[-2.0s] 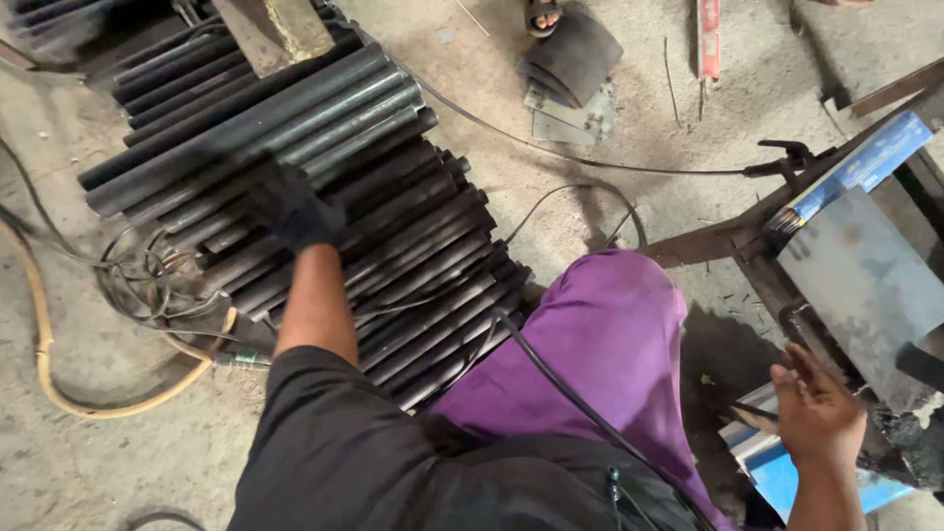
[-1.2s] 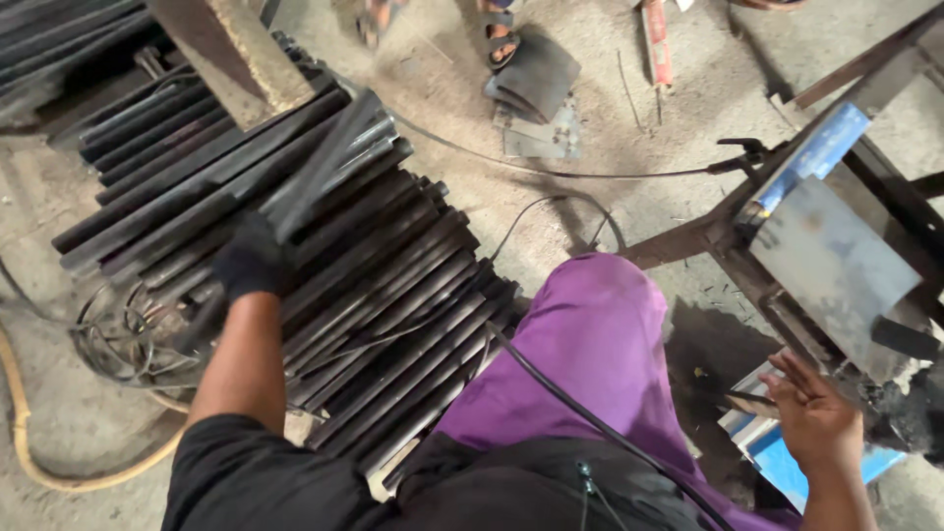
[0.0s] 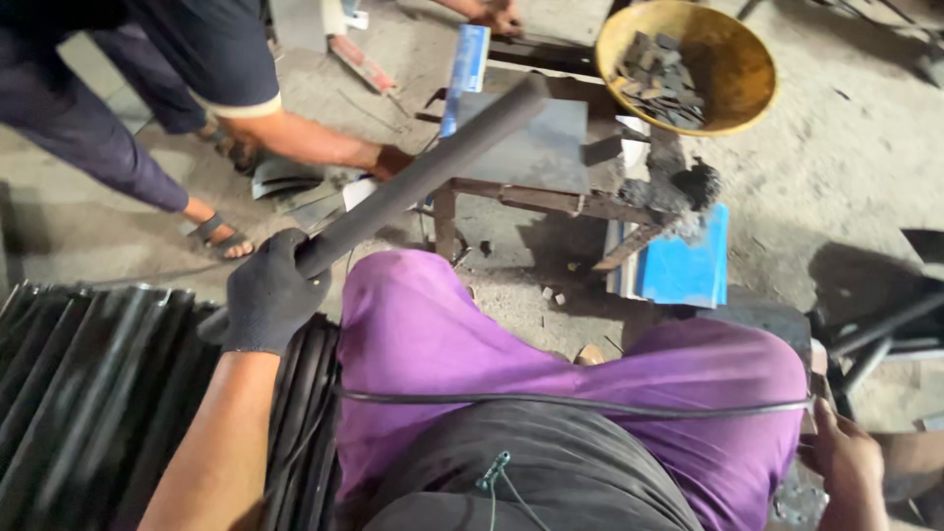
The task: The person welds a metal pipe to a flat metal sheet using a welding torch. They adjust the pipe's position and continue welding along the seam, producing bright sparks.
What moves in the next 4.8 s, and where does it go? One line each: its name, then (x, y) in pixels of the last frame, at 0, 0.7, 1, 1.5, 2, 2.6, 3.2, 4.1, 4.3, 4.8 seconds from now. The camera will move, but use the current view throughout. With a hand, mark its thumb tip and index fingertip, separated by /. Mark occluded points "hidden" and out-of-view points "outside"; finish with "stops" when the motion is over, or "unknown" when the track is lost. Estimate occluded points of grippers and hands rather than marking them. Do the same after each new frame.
dark steel pipe: (376, 209) (377, 54) (368, 92) outside outside (478, 12) (421, 15) (422, 82) (424, 92) (416, 89)
black welding electrode holder: (820, 395) (858, 321) (885, 195) (743, 185) (723, 185) (710, 194) (701, 195) (616, 167) (639, 184) (638, 165)
left hand: (325, 261)/(302, 240) (404, 58)/(389, 40) (396, 103)/(388, 84) (471, 64)/(440, 27) (508, 6)/(500, 10) (520, 38)/(502, 31) (492, 69)/(466, 56) (487, 102)/(468, 101) (484, 104)/(463, 99) (476, 104)/(454, 101)
right hand: (821, 398)/(814, 411) (862, 337)/(870, 326) outside/(884, 198) (783, 193)/(744, 189) (759, 186)/(729, 186) (743, 195)/(715, 197) (732, 190)/(705, 196) (639, 180)/(625, 164) (658, 187)/(621, 189) (652, 161)/(639, 159)

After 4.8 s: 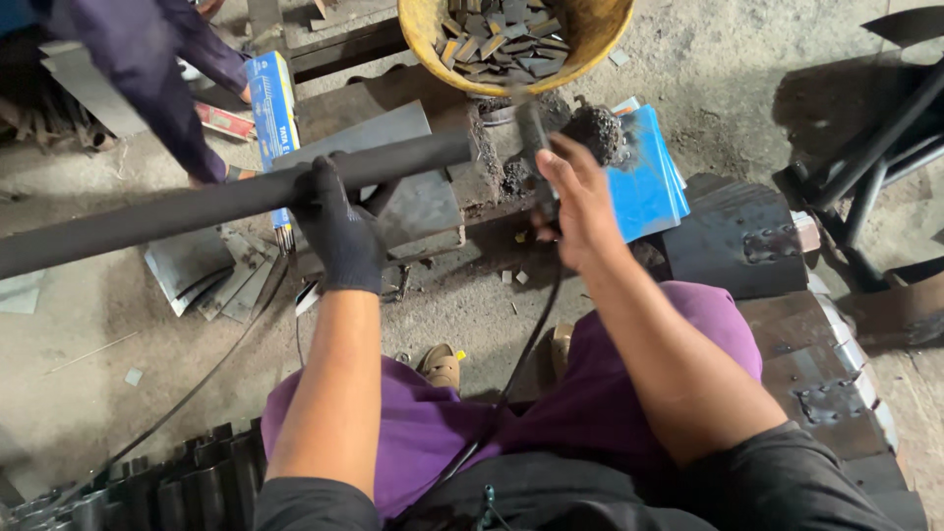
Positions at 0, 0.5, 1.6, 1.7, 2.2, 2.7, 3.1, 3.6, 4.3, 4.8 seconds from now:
dark steel pipe: (243, 198) (264, 150) (295, 142) (294, 141) (312, 135) (313, 131) (317, 129) (324, 128) (325, 118) (325, 111)
black welding electrode holder: (537, 159) (538, 161) (528, 163) (526, 163) (521, 165) (520, 168) (518, 172) (520, 172) (522, 163) (523, 157)
left hand: (325, 170)/(309, 166) (349, 137)/(299, 130) (378, 133)/(323, 128) (377, 132)/(325, 126) (385, 128)/(340, 122) (388, 125)/(335, 117) (391, 126)/(343, 119) (392, 122)/(339, 113) (387, 111)/(338, 101) (385, 105)/(332, 91)
right hand: (546, 157)/(540, 144) (521, 214)/(555, 147) (511, 212)/(542, 150) (510, 214)/(541, 151) (507, 218)/(535, 156) (501, 226)/(535, 157) (504, 231)/(530, 157) (507, 227)/(532, 157) (510, 190)/(533, 143) (508, 216)/(535, 142)

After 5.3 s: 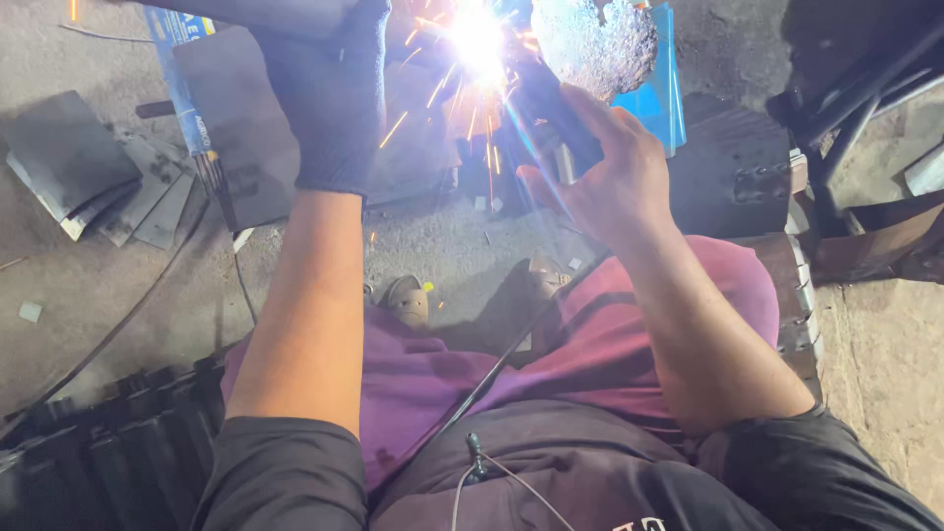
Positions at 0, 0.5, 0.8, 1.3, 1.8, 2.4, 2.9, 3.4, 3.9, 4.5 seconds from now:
dark steel pipe: (302, 7) (305, 24) (304, 32) (306, 34) (313, 35) (287, 42) (285, 40) (290, 41) (298, 46) (224, 75)
black welding electrode holder: (553, 106) (547, 111) (545, 113) (579, 69) (553, 125) (523, 151) (522, 148) (529, 141) (556, 128) (594, 85)
left hand: (378, 8)/outside (374, 15)/outside (364, 21)/(205, 21) (363, 22)/outside (312, 21)/(258, 13) (320, 48)/(241, 28) (315, 45)/(246, 15) (319, 33)/(243, 4) (316, 34)/(236, 13) (297, 32)/(248, 40)
right hand: (527, 175)/(568, 87) (526, 178)/(566, 91) (521, 179)/(559, 96) (587, 112)/(604, 61) (577, 160)/(582, 113) (537, 180)/(535, 145) (537, 178)/(536, 143) (544, 168)/(546, 129) (570, 146)/(577, 106) (629, 84)/(603, 74)

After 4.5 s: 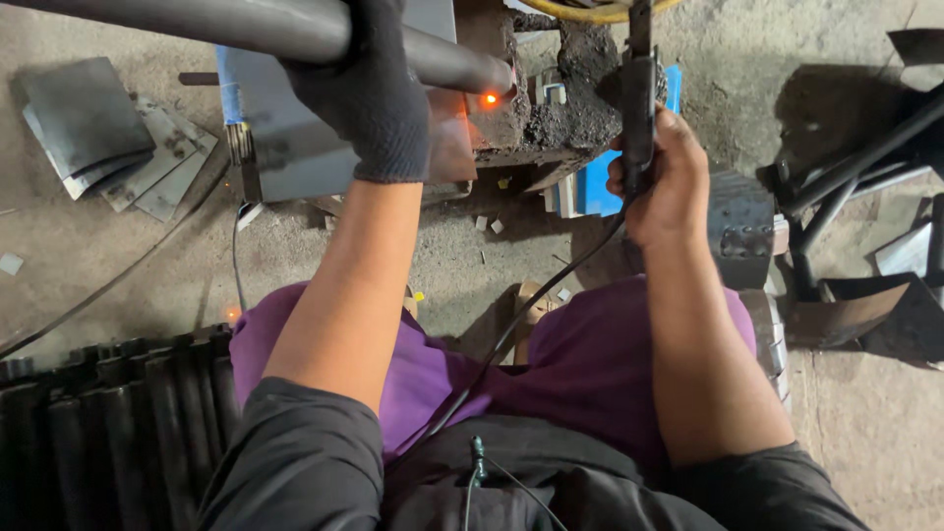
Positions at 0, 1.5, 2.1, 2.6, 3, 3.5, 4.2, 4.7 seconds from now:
dark steel pipe: (288, 24) (299, 50) (321, 53) (328, 48) (329, 45) (305, 36) (249, 8) (443, 55)
black welding electrode holder: (637, 111) (512, 160) (511, 165) (508, 168) (508, 172) (601, 118) (762, 315) (797, 311)
flat grey metal sheet: (354, 96) (354, 96) (354, 96) (354, 96) (354, 96) (354, 96) (581, 39) (603, 200)
small dark metal tab: hidden hidden hidden hidden hidden hidden (529, 107) (494, 238)
left hand: outside (341, 13)/(303, 2) (360, 15)/(338, 21) (366, 13)/(333, 3) (366, 10)/outside (359, 21)/outside outside (496, 0)/outside
right hand: (673, 116)/(646, 102) (491, 219)/(530, 145) (491, 216)/(534, 142) (485, 222)/(524, 153) (487, 221)/(527, 150) (586, 172)/(614, 105) (768, 334)/(713, 335) (830, 233)/(823, 241)

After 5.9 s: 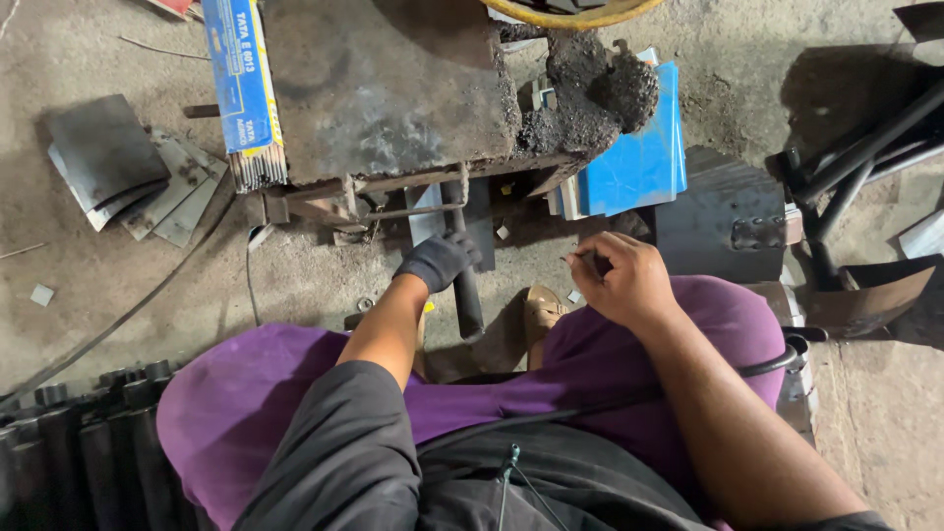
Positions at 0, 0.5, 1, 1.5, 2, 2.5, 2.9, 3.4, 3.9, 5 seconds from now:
dark steel pipe: (462, 265) (464, 255) (467, 250) (461, 245) (465, 250) (459, 254) (466, 269) stops
flat grey metal sheet: (447, 221) (450, 231) (456, 235) (451, 236) (454, 238) (449, 233) (456, 245) stops
left hand: (462, 261)/(471, 260) (489, 273)/(482, 279) (493, 274)/(491, 279) (490, 275)/(490, 277) (494, 279)/(490, 279) (482, 255)/(426, 240) (496, 361)/(517, 334) (496, 345)/(490, 288) (496, 311)/(471, 298) (490, 300)/(464, 296)

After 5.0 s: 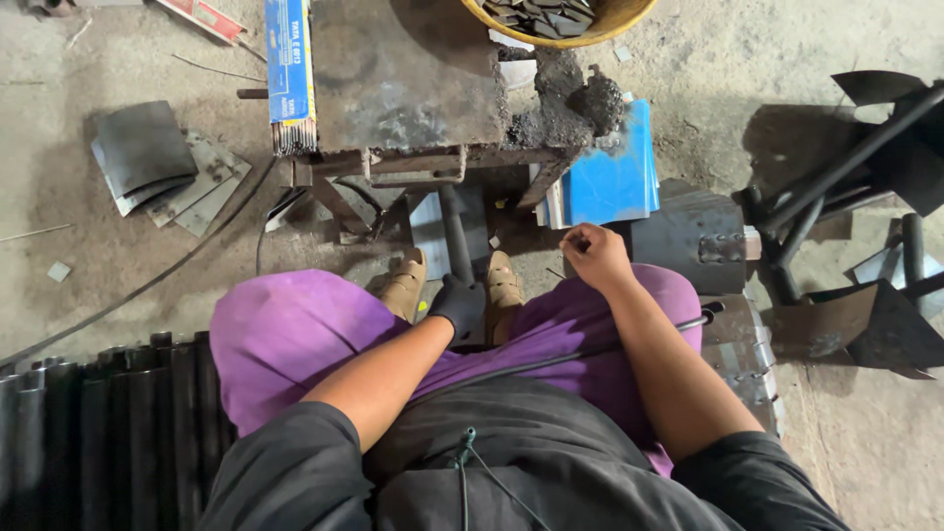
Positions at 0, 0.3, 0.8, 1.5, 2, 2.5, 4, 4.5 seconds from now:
left hand: (479, 286)/(453, 286) (477, 283)/(451, 279) (482, 269)/(459, 275) (473, 281)/(461, 276) (475, 282)/(462, 280) (473, 275)/(442, 228) (488, 269)/(470, 277) (485, 251)/(478, 265)

